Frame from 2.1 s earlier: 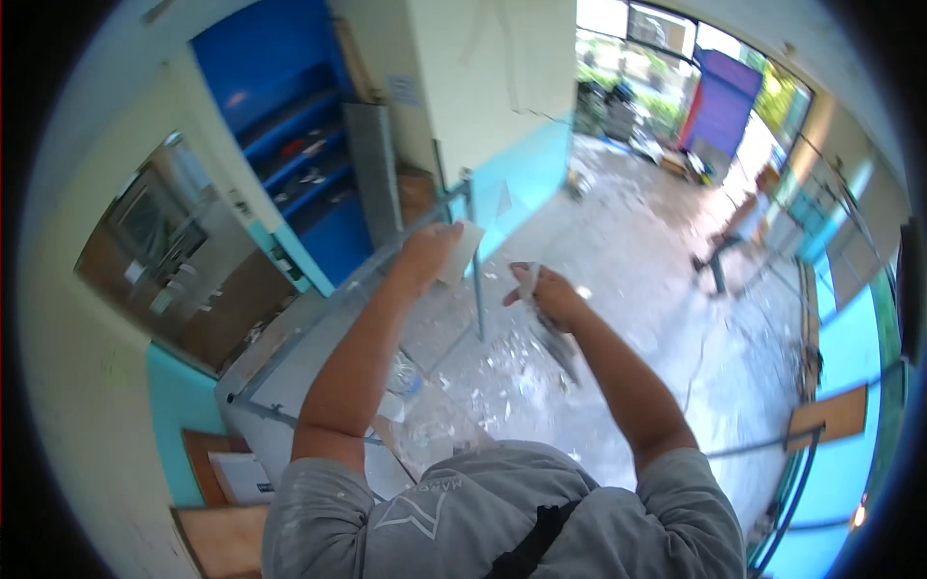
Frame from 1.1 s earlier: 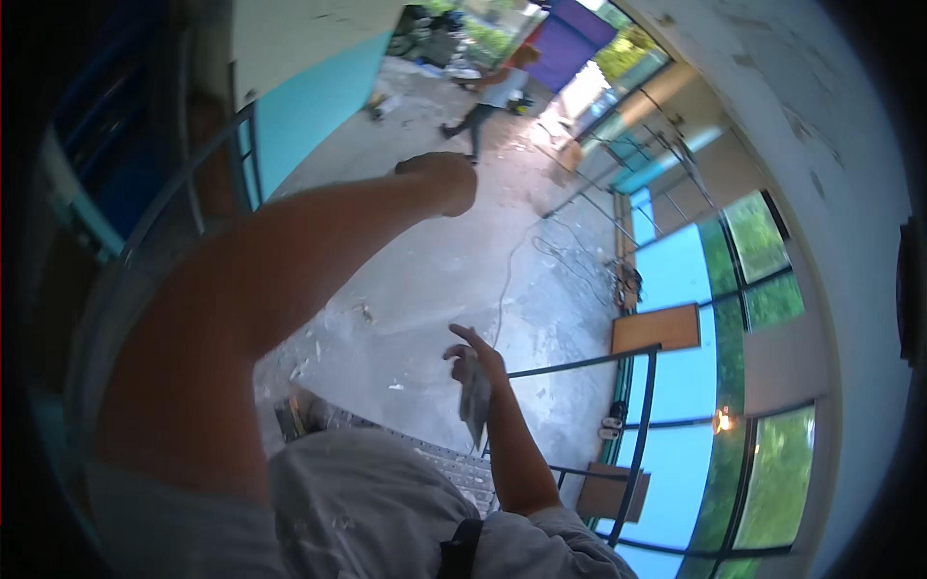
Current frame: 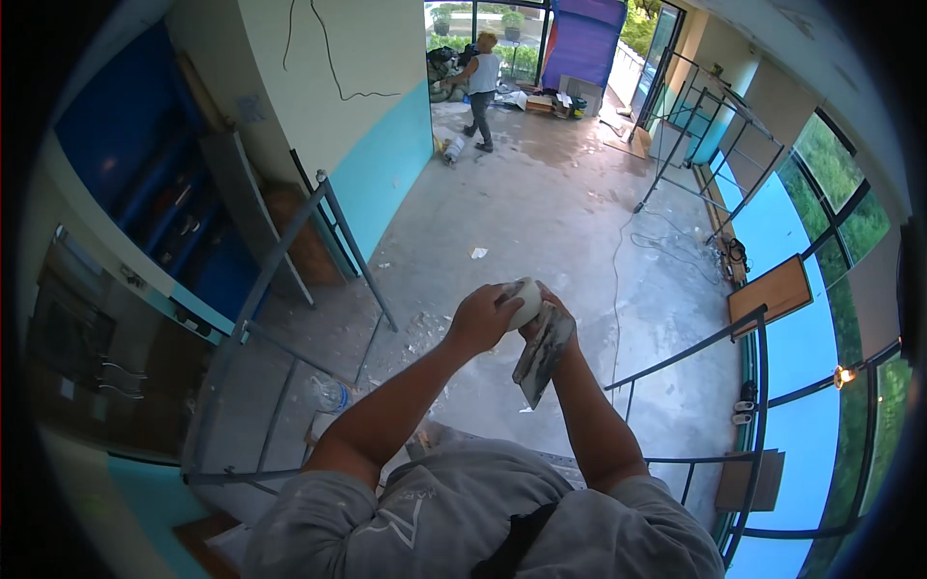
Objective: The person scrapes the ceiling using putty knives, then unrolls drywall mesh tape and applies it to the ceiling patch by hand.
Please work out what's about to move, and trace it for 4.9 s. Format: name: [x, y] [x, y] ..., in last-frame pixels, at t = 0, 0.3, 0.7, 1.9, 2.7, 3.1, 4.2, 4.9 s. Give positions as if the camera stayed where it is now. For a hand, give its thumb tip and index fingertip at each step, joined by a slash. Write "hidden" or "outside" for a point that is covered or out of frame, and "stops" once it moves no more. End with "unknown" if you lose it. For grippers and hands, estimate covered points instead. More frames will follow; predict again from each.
roll of white mesh tape: [523, 301] [516, 299] [526, 301] [544, 376] [546, 369] [537, 370] [462, 355] [643, 450]
wide putty knife with wooden grip: [542, 355] [540, 350] [532, 361] [522, 362] [518, 356] [520, 352] [261, 442] [437, 294]
left hand: [522, 309]/[510, 297] [509, 347]/[527, 357] [490, 365]/[509, 361] [491, 372]/[500, 363] [484, 366]/[495, 355] [486, 360]/[498, 349] [266, 449]/[266, 445] [427, 289]/[431, 290]
right hand: [544, 288]/[528, 282] [552, 291]/[538, 285] [552, 295]/[544, 288] [545, 373]/[548, 338] [548, 362]/[553, 326] [540, 366]/[542, 327] [464, 350]/[460, 320] [648, 449]/[668, 437]

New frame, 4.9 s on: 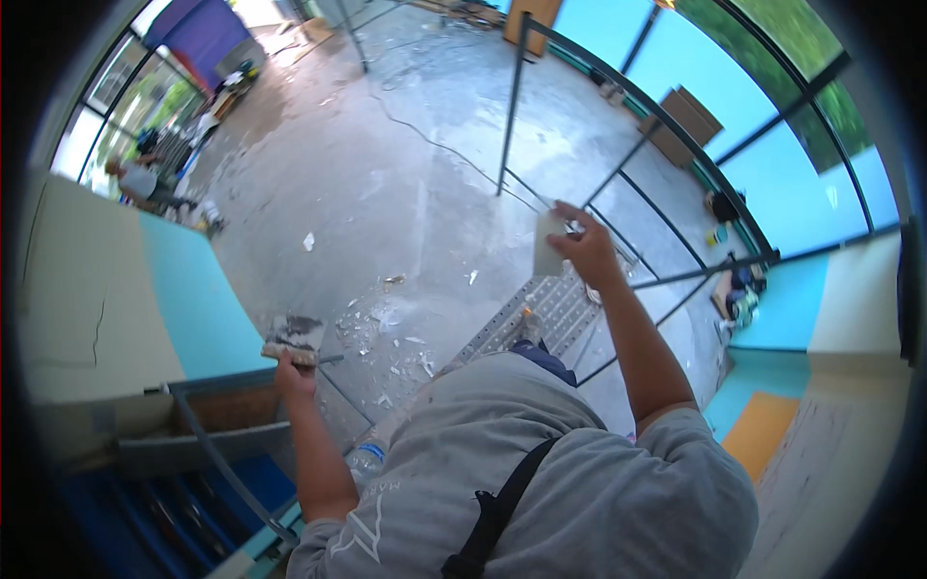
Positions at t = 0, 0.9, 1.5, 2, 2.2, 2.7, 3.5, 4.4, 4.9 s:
roll of white mesh tape: [549, 245] [652, 276] [726, 291] [763, 333] [755, 335] [787, 293] [772, 250] [782, 261] [784, 249]
wide putty knife with wooden grip: [294, 340] [536, 187] [727, 198] [780, 252] stops
left hand: [285, 349]/[290, 343] [505, 192]/[506, 194] [696, 200]/[691, 199] [759, 251]/[753, 245] [764, 254]/[758, 245] [766, 257]/[756, 245] [700, 206]/[691, 193] [768, 264]/[776, 263] [731, 234]/[734, 228]
right hand: [551, 240]/[556, 208] [655, 275]/[667, 255] [728, 294]/[741, 289] [761, 336]/[773, 341] [755, 341]/[765, 346] [781, 298]/[796, 294] [772, 247]/[782, 240] [805, 273]/[802, 277] [852, 292]/[851, 292]

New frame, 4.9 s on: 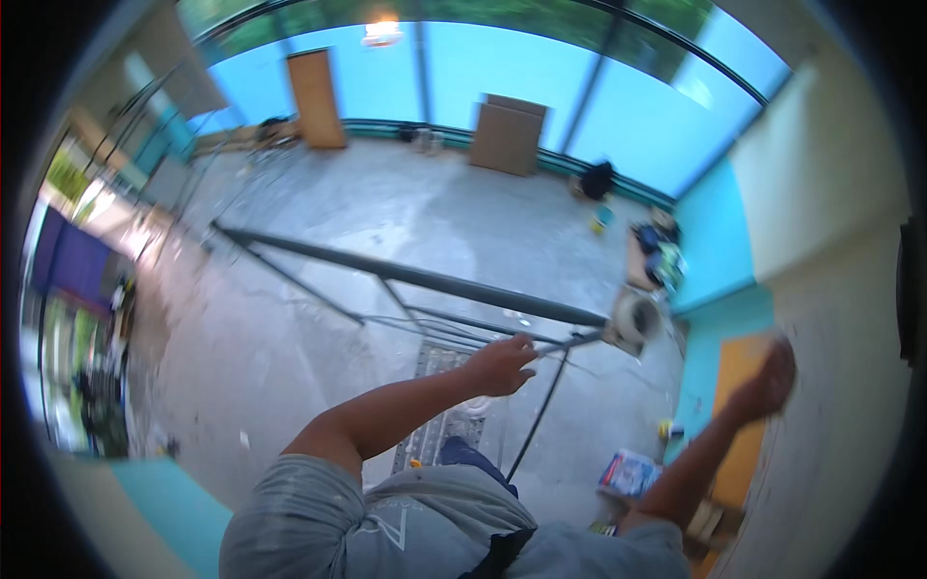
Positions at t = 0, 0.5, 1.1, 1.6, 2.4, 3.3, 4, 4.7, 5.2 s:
left hand: [530, 374]/[534, 358] [323, 476]/[307, 452] outside outside unknown
right hand: [774, 350]/[774, 342] [390, 461]/[376, 460] outside outside unknown

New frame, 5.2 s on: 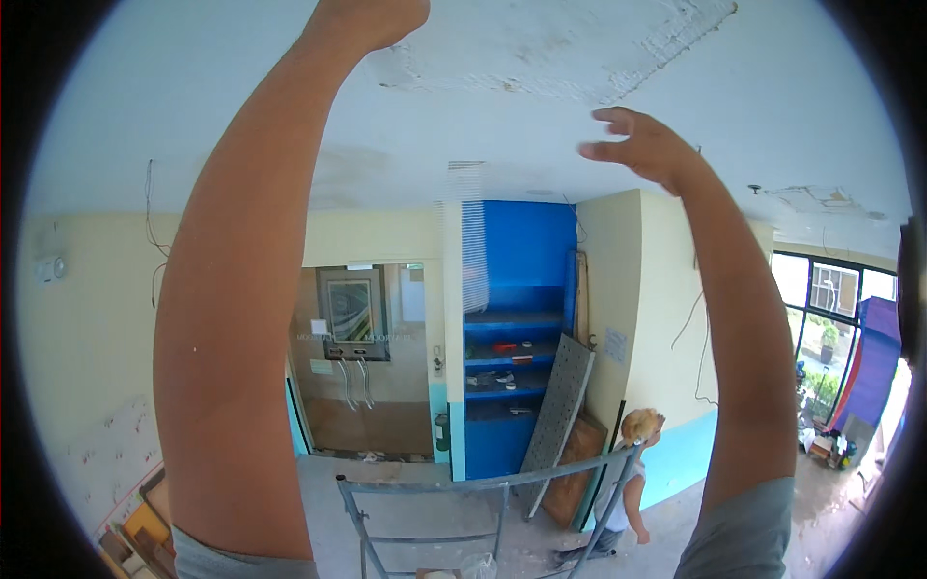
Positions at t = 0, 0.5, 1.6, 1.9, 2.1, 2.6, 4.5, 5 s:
strip of white mesh tape: [466, 188] [522, 52] outside outside [668, 2] [665, 4] outside hidden
right hand: [595, 148]/[606, 125] [617, 116]/[615, 109] [682, 21]/[682, 19] [690, 10]/[697, 13] [695, 7]/[702, 17] [692, 7]/[702, 19] outside/[678, 17] [664, 4]/[676, 17]

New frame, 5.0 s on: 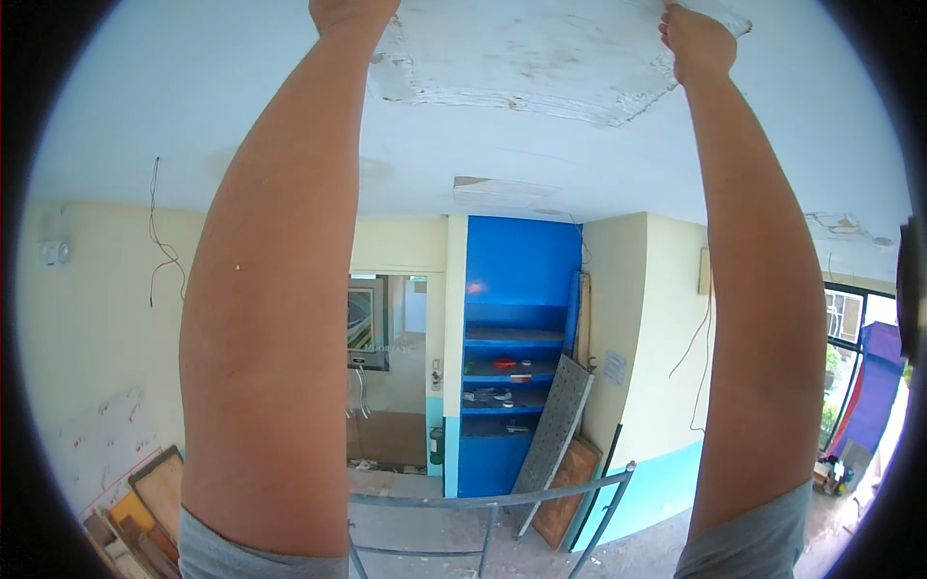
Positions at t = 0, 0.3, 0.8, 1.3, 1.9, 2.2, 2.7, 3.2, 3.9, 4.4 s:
left hand: outside outside outside outside outside outside outside outside [436, 79]/[406, 86] [421, 521]/[415, 522]
right hand: [668, 19]/[680, 33] outside/[630, 14] outside/[630, 10] outside/[668, 11] outside outside outside [622, 2]/outside [601, 51]/[610, 54] outside

